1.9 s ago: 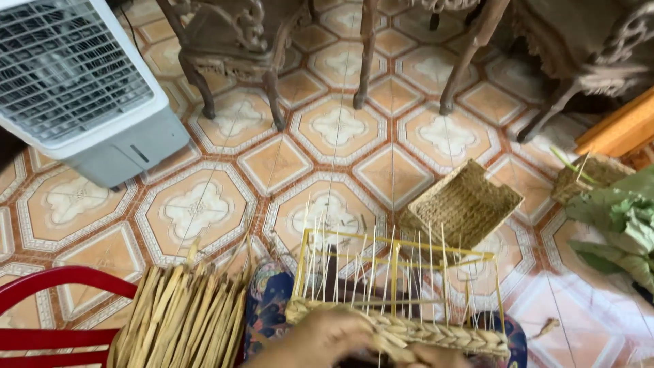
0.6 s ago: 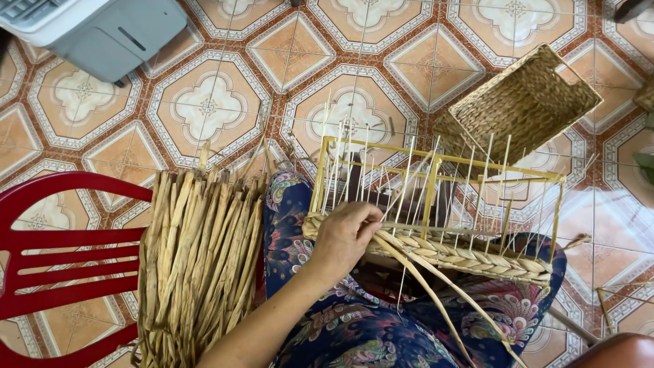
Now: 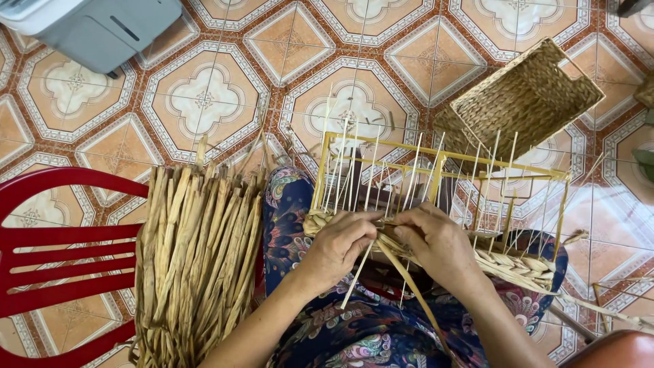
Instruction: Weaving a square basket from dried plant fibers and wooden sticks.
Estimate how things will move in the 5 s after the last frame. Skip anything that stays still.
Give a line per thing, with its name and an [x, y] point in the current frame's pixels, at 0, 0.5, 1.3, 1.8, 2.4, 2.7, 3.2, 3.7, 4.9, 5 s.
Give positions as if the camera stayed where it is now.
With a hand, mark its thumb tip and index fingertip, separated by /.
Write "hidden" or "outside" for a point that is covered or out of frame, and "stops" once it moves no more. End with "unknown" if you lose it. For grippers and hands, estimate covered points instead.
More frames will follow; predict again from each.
left hand: [375, 241]/[369, 239] [378, 225]/[372, 224] [400, 228]/[397, 228] [385, 220]/[390, 217] [404, 218]/[408, 222] [398, 219]/[400, 207] [416, 233]/[411, 232] [406, 235]/[402, 227] [401, 211]/[399, 205] [409, 218]/[408, 206]
right hand: [401, 230]/[401, 226] [392, 229]/[396, 222] [422, 223]/[426, 214] [434, 205]/[427, 204] [433, 246]/[442, 236] [422, 270]/[442, 242] [443, 240]/[443, 218] [423, 218]/[415, 218] [459, 251]/[460, 239] [445, 261]/[458, 244]

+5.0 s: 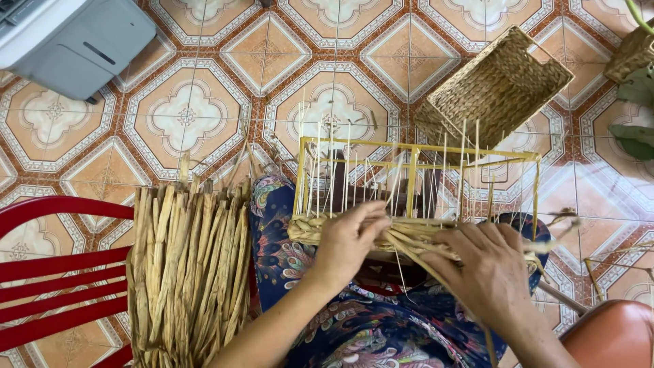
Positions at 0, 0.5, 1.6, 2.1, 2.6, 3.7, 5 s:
partly woven basket on yellow frame: [414, 202] [415, 204] [409, 205] [412, 204] [410, 209] [412, 218] [412, 214]
dried fiber strand: hidden hidden [396, 159] [418, 182] [414, 198] [465, 234] [496, 264]
left hand: [386, 217]/[385, 205] [416, 234]/[409, 231] [398, 214]/[392, 211] [403, 229]/[404, 229] [395, 218]/[401, 212] [294, 209]/[292, 192] [390, 242]/[420, 235]
right hand: [426, 255]/[438, 237] [440, 226]/[440, 214] [413, 207]/[415, 206] [428, 216]/[424, 203] [433, 234]/[428, 218] [484, 276]/[476, 286] [429, 287]/[424, 248]

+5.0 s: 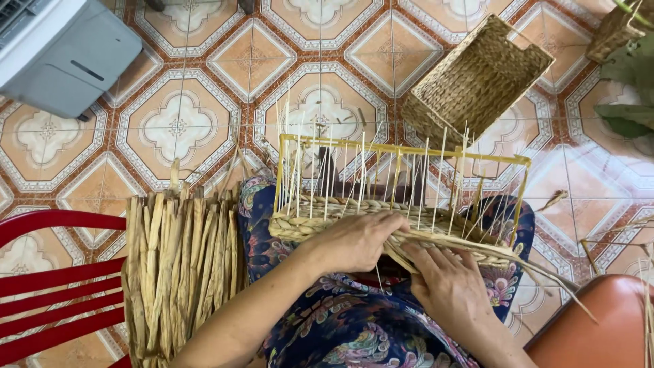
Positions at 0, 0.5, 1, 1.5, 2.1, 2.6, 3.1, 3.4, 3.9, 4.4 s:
partly woven basket on yellow frame: [396, 204] [395, 205] [394, 204] [396, 204] [392, 200] [394, 199] [392, 203] [379, 201] [375, 196] [382, 196]
dried fiber strand: [480, 248] [507, 264] [435, 266] [423, 274] [436, 271] [437, 271] [462, 276] [477, 278] [478, 278] [475, 271]
left hand: [376, 234]/[405, 225] [396, 232]/[390, 225] [386, 232]/[395, 223] [386, 231]/[396, 234] [398, 233]/[405, 232] [407, 222]/[412, 222] [404, 224]/[401, 222] [395, 220]/[393, 216] stops
right hand: [418, 276]/[411, 238] [426, 246]/[418, 230] [456, 223]/[445, 220] [413, 224]/[410, 215] [441, 246]/[454, 218] [435, 272]/[450, 252] [455, 272]/[451, 253] [604, 279]/[605, 267] outside outside

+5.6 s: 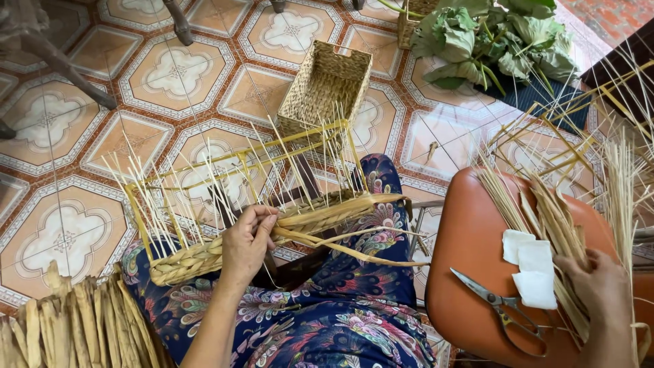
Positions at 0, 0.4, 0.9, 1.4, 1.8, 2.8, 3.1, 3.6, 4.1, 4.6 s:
small bundle of dried fibers: [562, 240] [630, 226] [604, 241] stops
bunch of thin wooden sticks: [510, 213] [510, 213] [510, 213] [510, 213] [510, 213] [510, 213] [505, 209] [506, 200] [474, 210] [480, 213]
left hand: [274, 217]/[276, 214] [272, 215]/[273, 210] [272, 215]/[273, 211] [273, 214]/[274, 209] [272, 214]/[273, 210] [275, 216]/[276, 207] [273, 217]/[275, 209] [268, 212]/[262, 195] [400, 195]/[403, 172] [373, 173]/[374, 183]
right hand: [568, 254]/[586, 258] [634, 251]/[635, 257] [565, 266]/[572, 268] [603, 224]/[603, 225] [562, 180]/[554, 177] unknown

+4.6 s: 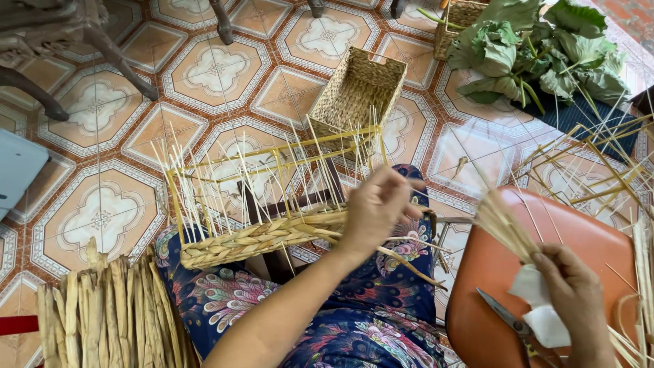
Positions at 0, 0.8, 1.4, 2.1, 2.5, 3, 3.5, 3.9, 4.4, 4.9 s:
single thin wooden stick: [384, 153] [240, 205] [277, 167] [254, 179] [263, 221] [267, 164] [263, 154] [263, 154] [280, 166] [288, 162]
left hand: [407, 184]/[408, 194] [230, 172]/[233, 168] [304, 246]/[303, 238] [306, 210]/[305, 207] [318, 229]/[320, 229] [306, 223]/[307, 220] [318, 223]/[321, 226] [305, 215]/[309, 208] [313, 218]/[316, 218] [317, 223]/[312, 215]
right hand: [537, 258]/[534, 252] [366, 246]/[360, 234] [346, 135]/[341, 134] [319, 242]/[333, 228] [347, 210]/[341, 199] [332, 211]/[325, 204] [345, 231]/[346, 207] [368, 227]/[374, 220] [362, 225]/[361, 212] [338, 223]/[335, 211]

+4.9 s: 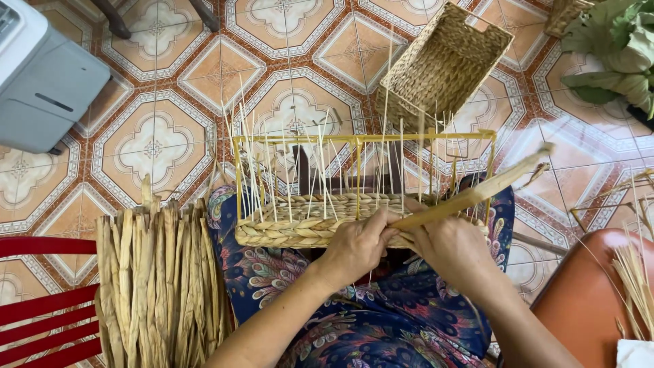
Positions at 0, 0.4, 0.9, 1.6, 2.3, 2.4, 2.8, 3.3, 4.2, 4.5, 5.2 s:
left hand: [395, 228]/[391, 219] [401, 219]/[403, 215] [409, 230]/[415, 224] [413, 228]/[415, 229] [415, 221]/[414, 217] [417, 218]/[416, 215] [421, 225]/[421, 223] [409, 221]/[406, 211] [423, 228]/[423, 221] [426, 216]/[427, 215] [432, 213]/[434, 216]
right hand: [416, 231]/[414, 214] [450, 240]/[438, 238] [469, 245]/[479, 231] [452, 265]/[447, 244] [448, 224]/[444, 222] [454, 240]/[448, 237] [462, 245]/[468, 216] [473, 250]/[485, 236] [438, 223]/[435, 210] [495, 217]/[484, 217] [480, 240]/[493, 237]

